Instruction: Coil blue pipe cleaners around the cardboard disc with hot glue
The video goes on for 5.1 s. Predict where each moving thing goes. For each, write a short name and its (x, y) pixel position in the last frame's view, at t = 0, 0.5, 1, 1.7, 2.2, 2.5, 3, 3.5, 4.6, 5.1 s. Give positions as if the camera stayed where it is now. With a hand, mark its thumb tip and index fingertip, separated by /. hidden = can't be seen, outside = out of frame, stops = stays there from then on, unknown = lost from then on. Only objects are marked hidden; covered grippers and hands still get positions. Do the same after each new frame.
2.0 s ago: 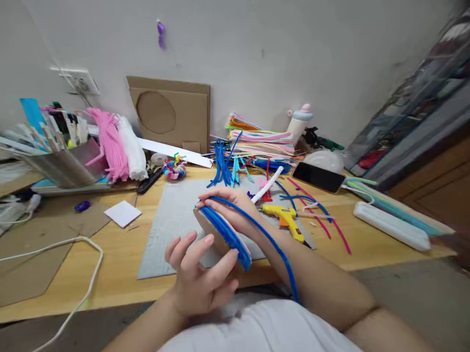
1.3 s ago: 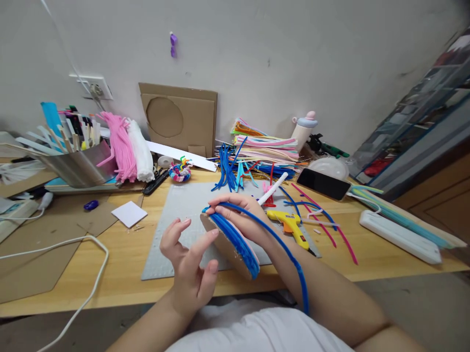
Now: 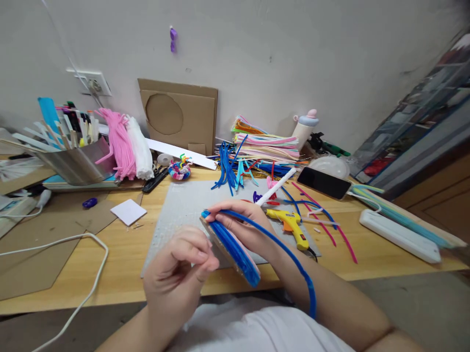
left hand: (211, 258)/(204, 266) (204, 243)/(196, 245) (229, 263)/(232, 259) (238, 287)/(215, 283) (236, 270)/(241, 289) (209, 268)/(216, 286) (197, 252)/(207, 253) (156, 231)/(173, 260) (227, 275)/(238, 259) (239, 256)/(246, 269)
right hand: (215, 217)/(208, 214) (214, 215)/(207, 212) (210, 214)/(202, 212) (211, 212)/(205, 208) (210, 212)/(205, 208) (211, 212)/(206, 208) (211, 213)/(206, 209) (211, 214)/(206, 210) (214, 215)/(207, 213) (212, 224)/(206, 226)

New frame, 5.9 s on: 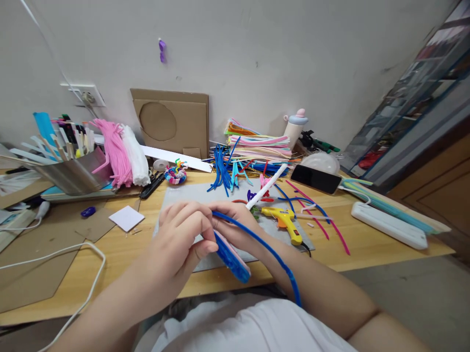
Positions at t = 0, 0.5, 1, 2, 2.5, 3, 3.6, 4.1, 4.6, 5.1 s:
cardboard disc with blue rim: (225, 250) (225, 247) (223, 245) (222, 247) (223, 251) (212, 249) (207, 233) (209, 233) stops
long blue pipe cleaner: (272, 251) (273, 249) (272, 250) (273, 246) (277, 247) (273, 251) (292, 257) (296, 260) (293, 252) (296, 261)
left hand: (214, 238)/(209, 246) (228, 311)/(234, 258) (223, 287)/(231, 258) (201, 231)/(189, 210) (214, 247)/(213, 221) (211, 239)/(198, 207) (210, 238)/(194, 194) (218, 250)/(202, 203) (219, 242)/(203, 207) (223, 244)/(205, 210)
right hand: (204, 218)/(196, 218) (203, 217)/(196, 213) (203, 217)/(195, 213) (206, 217)/(199, 214) (206, 225)/(197, 222) (200, 233)/(190, 239) (216, 241)/(206, 245) (223, 241)/(209, 244) (225, 235)/(215, 237) (229, 248)/(228, 250)

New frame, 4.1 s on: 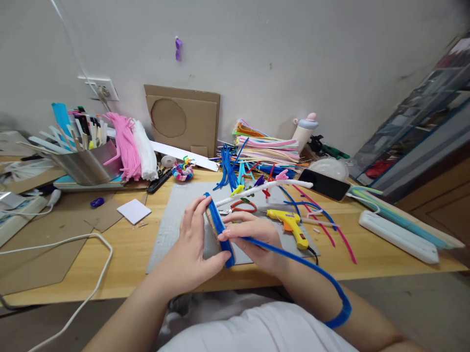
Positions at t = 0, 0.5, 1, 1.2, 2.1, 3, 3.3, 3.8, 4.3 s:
cardboard disc with blue rim: (218, 230) (218, 230) (220, 232) (221, 232) (222, 234) (229, 237) stops
long blue pipe cleaner: (308, 263) (306, 254) (310, 263) (320, 299) (330, 254) (360, 292) (350, 313) (342, 318) (338, 316)
yellow hot glue gun: (289, 222) (289, 222) (289, 222) (289, 222) (287, 220) (318, 235) (300, 246) (303, 249) (306, 255)
left hand: (225, 247)/(212, 200) (227, 239)/(213, 204) (231, 242)/(214, 207) (231, 243)/(215, 207) (229, 249)/(217, 211) (241, 257)/(224, 221) (243, 257)/(229, 222) stops
right hand: (233, 238)/(219, 241) (235, 233)/(226, 234) (240, 246)/(239, 247) (249, 276)/(248, 276) (292, 232)/(296, 225) (307, 248)/(294, 237) (283, 254)/(289, 262) (285, 255)/(292, 264) (289, 258)/(299, 273)

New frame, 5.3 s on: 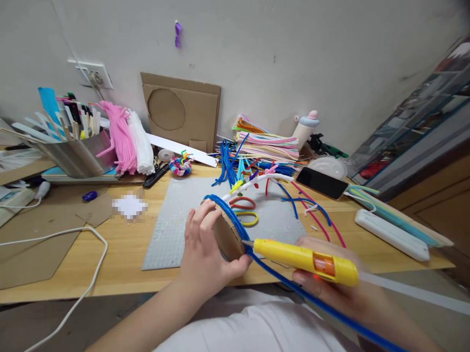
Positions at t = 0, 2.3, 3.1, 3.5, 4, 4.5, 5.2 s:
long blue pipe cleaner: (338, 314) (350, 299) (359, 281) (360, 270) (333, 215) (306, 206) (299, 208)
yellow hot glue gun: (307, 260) (314, 211) (285, 216) stops
right hand: (290, 267)/(305, 279) (309, 212)/(298, 220) (301, 265)/(292, 228) (318, 272)/(289, 279) (277, 204)/(262, 229) (253, 195)/(247, 217) (246, 195)/(241, 214)

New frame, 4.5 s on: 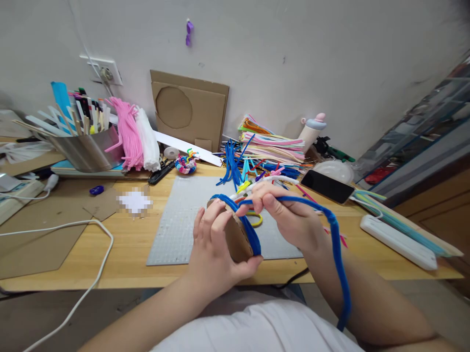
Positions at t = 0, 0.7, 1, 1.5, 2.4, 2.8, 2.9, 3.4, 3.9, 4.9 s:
long blue pipe cleaner: (319, 207) (311, 209) (307, 210) (304, 210) (298, 219) (298, 219) (298, 219) (338, 224) (316, 225) (314, 223)
right hand: (264, 195)/(257, 216) (256, 195)/(249, 213) (251, 197)/(240, 212) (248, 206)/(236, 189) (262, 223)/(250, 213) (252, 242)/(251, 243) (255, 248)/(256, 252) (286, 219)/(286, 239) (250, 240)/(238, 219) (262, 263)/(239, 233)

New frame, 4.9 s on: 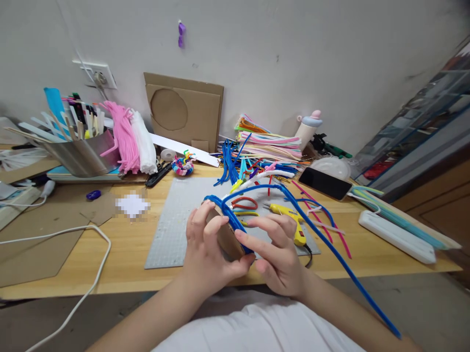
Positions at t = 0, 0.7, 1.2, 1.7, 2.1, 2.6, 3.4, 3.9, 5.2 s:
cardboard disc with blue rim: (230, 231) (232, 230) (232, 231) (229, 232) (229, 236) (230, 249) (231, 239) (226, 228) (227, 226)
long blue pipe cleaner: (308, 222) (288, 209) (290, 210) (290, 210) (288, 210) (295, 227) (307, 235) (303, 241) (299, 232)
left hand: (245, 248)/(228, 221) (247, 248)/(229, 219) (241, 247)/(230, 221) (241, 249)/(228, 223) (246, 258)/(229, 233) (233, 298)/(224, 256) (239, 260)/(202, 207) (233, 252)/(203, 195) (177, 205)/(171, 197)
right hand: (257, 264)/(234, 235) (255, 242)/(252, 236) (245, 236)/(246, 244) (241, 239)/(248, 249) (239, 237)/(241, 237) (242, 262)/(232, 235) (249, 262)/(242, 235) (242, 256)/(239, 238) (240, 250)/(241, 234)

